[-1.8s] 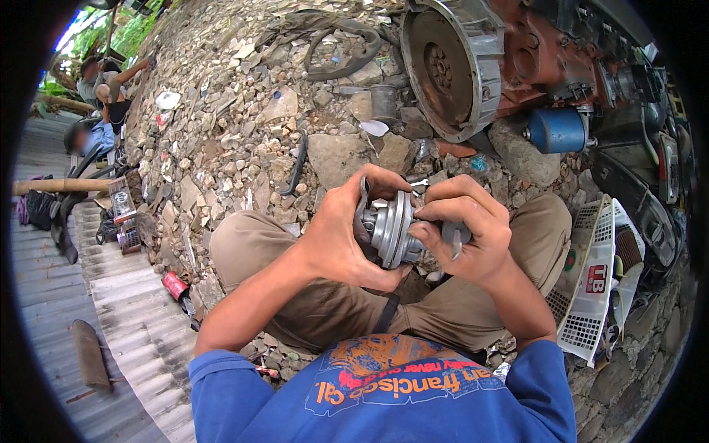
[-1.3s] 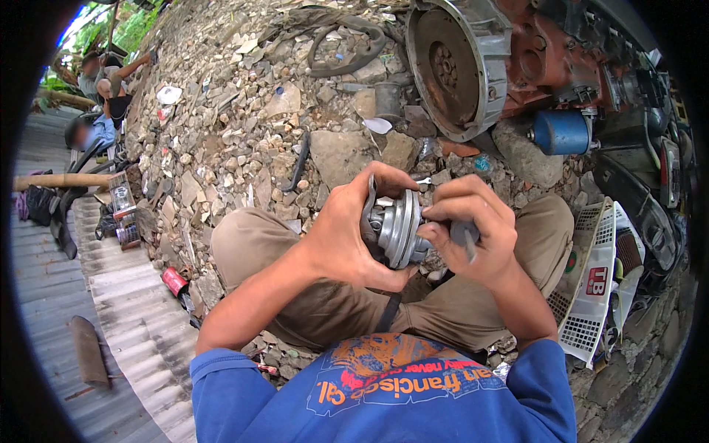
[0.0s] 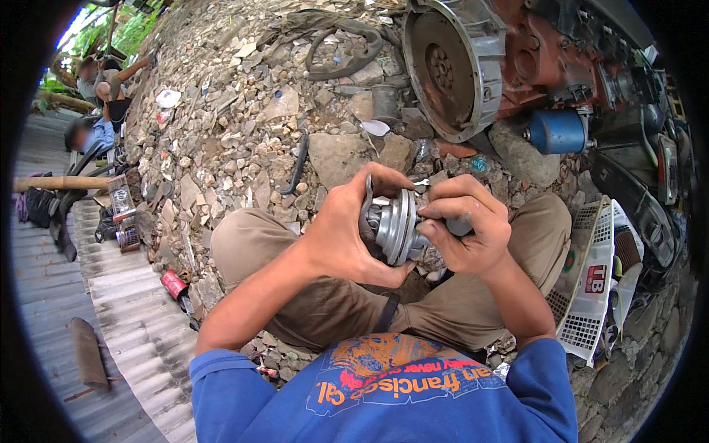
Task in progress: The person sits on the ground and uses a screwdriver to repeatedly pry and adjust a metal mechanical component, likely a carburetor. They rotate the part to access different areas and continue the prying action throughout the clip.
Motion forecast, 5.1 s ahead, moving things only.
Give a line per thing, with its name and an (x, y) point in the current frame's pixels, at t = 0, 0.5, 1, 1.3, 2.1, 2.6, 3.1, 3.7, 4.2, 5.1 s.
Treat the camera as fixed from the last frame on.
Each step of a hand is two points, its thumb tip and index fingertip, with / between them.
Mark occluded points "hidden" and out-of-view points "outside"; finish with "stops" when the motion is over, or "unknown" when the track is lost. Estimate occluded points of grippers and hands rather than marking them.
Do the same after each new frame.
dark-handled screwdriver: (459, 225) (465, 223) (461, 229) (464, 226) (457, 221) (460, 223) (461, 221) (470, 232) (468, 249) (467, 248)
right hand: (416, 227)/(427, 209) (417, 226)/(433, 206) (417, 224)/(430, 206) (417, 225)/(427, 205) (418, 214)/(424, 197) (415, 222)/(424, 204) (413, 227)/(421, 204) (416, 242)/(422, 220) (419, 249)/(424, 226) (419, 248)/(426, 222)

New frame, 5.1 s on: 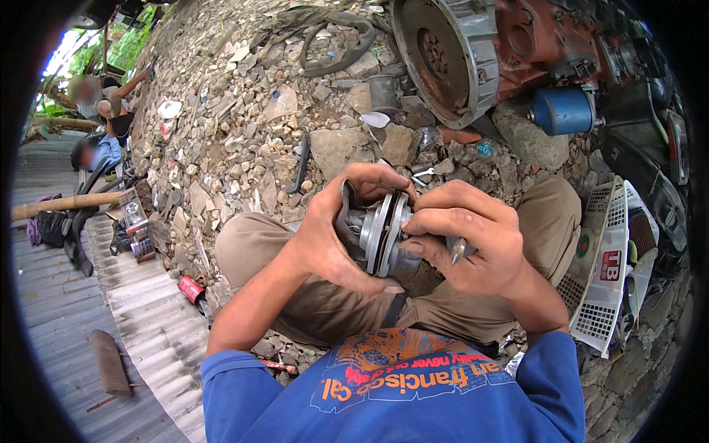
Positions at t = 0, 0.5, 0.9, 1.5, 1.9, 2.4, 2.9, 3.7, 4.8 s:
silver metal fuel pump assembly: (383, 234) (385, 230) (380, 227) (368, 211) (367, 215) (366, 214) (353, 159) (372, 184) (348, 195)
dark-handled screwdriver: (459, 248) (462, 236) (468, 241) (425, 245) (410, 256) (414, 254) (444, 180) (427, 201) (413, 215)
left hand: (391, 299)/(396, 179) (396, 285)/(397, 172) (393, 284)/(391, 171) (384, 273)/(368, 153) (388, 264)/(367, 165) (388, 270)/(366, 163) (313, 142)/(355, 114) (338, 179)/(381, 143) (277, 215)/(357, 132)
right hand: (408, 250)/(411, 223) (408, 246)/(411, 220) (406, 244)/(413, 210) (390, 256)/(386, 201) (389, 251)/(373, 203) (392, 248)/(377, 194) (399, 209)/(414, 128) (421, 214)/(409, 165) (418, 221)/(385, 172)

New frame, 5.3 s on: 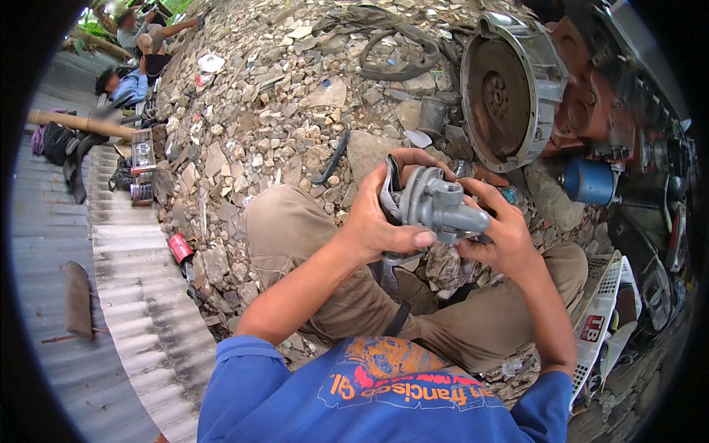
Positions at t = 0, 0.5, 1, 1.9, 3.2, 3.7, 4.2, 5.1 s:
silver metal fuel pump assembly: (430, 206) (431, 204) (436, 209) (432, 201) (434, 211) (437, 217) (437, 202) (394, 172)
dark-handled screwdriver: (481, 235) (507, 228) (503, 235) (492, 214) (496, 234) (498, 236) (493, 216) (520, 174)
left hand: (431, 240)/(431, 154) (445, 241)/(431, 165) (452, 244)/(437, 170) (452, 239)/(432, 162) (444, 261)/(437, 158) (451, 276)/(439, 163) (458, 235)/(431, 163) (351, 155)/(399, 135)
right hand: (457, 239)/(455, 194) (463, 218)/(466, 187) (467, 217)/(465, 198) (451, 217)/(456, 187) (450, 235)/(465, 198) (453, 236)/(465, 198) (454, 217)/(460, 183) (501, 184)/(505, 159)

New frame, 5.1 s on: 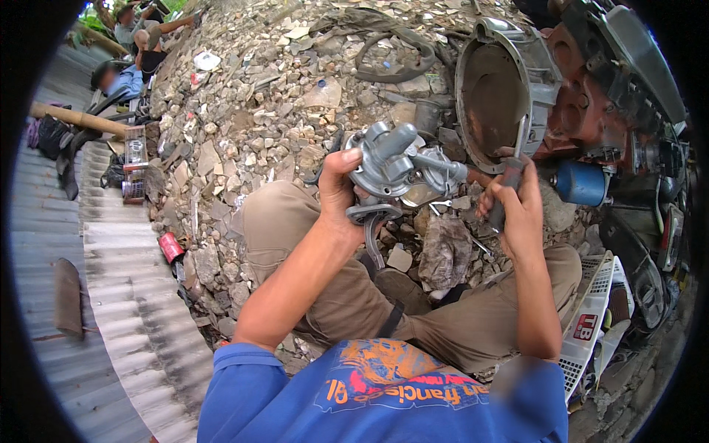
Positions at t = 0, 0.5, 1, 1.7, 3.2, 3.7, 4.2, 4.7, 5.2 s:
silver metal fuel pump assembly: (390, 169) (398, 193) (400, 199) (409, 200) (419, 188) (423, 193) (427, 199) (428, 205) (425, 190)
dark-handled screwdriver: (512, 173) (510, 206) (505, 204) (519, 202) (521, 187) (486, 171) (506, 186) (509, 197) (506, 165)
left hand: (349, 152)/(394, 134) (320, 209)/(385, 132) (319, 216)/(389, 134) (352, 212)/(411, 136) (438, 219)/(415, 148) (444, 223)/(419, 155) (446, 239)/(431, 161) (450, 246)/(432, 167) (441, 220)/(417, 152)
right hand: (494, 183)/(497, 159) (475, 223)/(500, 181) (470, 223)/(491, 181) (486, 208)/(504, 185) (511, 210)/(517, 182) (466, 194)/(461, 174) (463, 204)/(470, 192) (462, 211)/(468, 201) (485, 187)/(488, 167)

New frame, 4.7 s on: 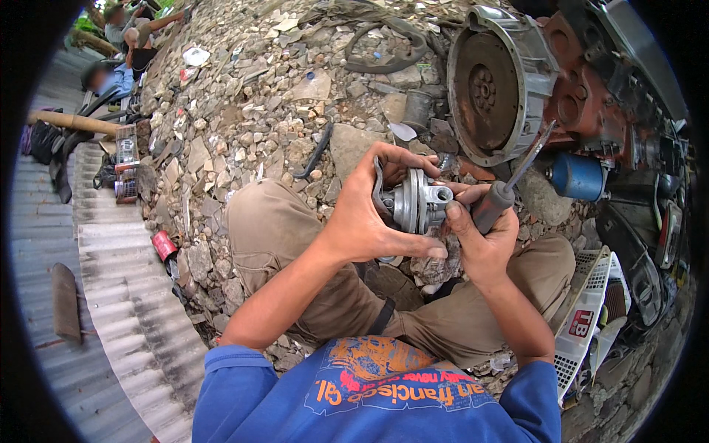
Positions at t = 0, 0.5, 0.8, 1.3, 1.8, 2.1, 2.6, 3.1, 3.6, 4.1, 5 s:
silver metal fuel pump assembly: (415, 203) (411, 187) (386, 175) (389, 176) (392, 177) (393, 178) (394, 180) (401, 196) (387, 192) (380, 189) (380, 187)
dark-handled screwdriver: (502, 194) (500, 160) (497, 207) (498, 212) (499, 211) (498, 209) (500, 213) (506, 210) (497, 202) (490, 207) (489, 199)
left hand: (438, 246)/(419, 162) (428, 219)/(402, 146) (408, 204)/(376, 133) (410, 206)/(381, 132) (412, 207)/(384, 134) (412, 208)/(386, 137) (414, 210)/(389, 140) (418, 227)/(404, 158) (406, 215)/(391, 153) (400, 214)/(383, 148) (402, 210)/(385, 148)
right hand: (451, 208)/(459, 198) (477, 184)/(480, 161) (514, 218)/(516, 193) (507, 243)/(515, 201) (507, 241)/(516, 199) (506, 239)/(516, 198) (509, 242)/(520, 201) (535, 218)/(539, 197) (529, 220)/(535, 188) (524, 235)/(532, 190) (539, 225)/(535, 186)

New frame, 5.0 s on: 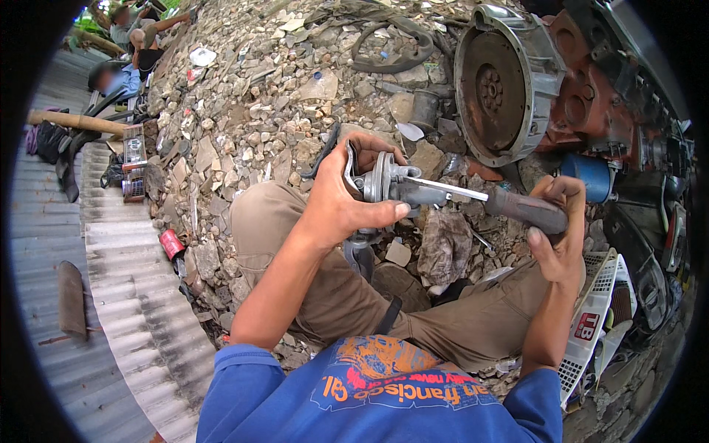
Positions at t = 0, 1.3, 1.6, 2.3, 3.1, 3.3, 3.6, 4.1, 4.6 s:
dark-handled screwdriver: (495, 200) (487, 189) (490, 192) (514, 192) (506, 191) (505, 191) (498, 187) (491, 192) (490, 199)
left hand: (407, 211)/(390, 148) (401, 206)/(388, 148) (403, 204)/(387, 146) (410, 207)/(406, 155) (411, 208)/(400, 151) (413, 209)/(403, 151) (411, 206)/(396, 148) (404, 210)/(391, 150) (403, 214)/(394, 155)
right hand: (545, 227)/(542, 187) (522, 213)/(525, 181) (545, 216)/(537, 179) (587, 185)/(554, 180) (580, 179)/(542, 178) (578, 179)/(541, 178) (578, 189)/(546, 168) (537, 206)/(530, 183) (541, 222)/(533, 188)

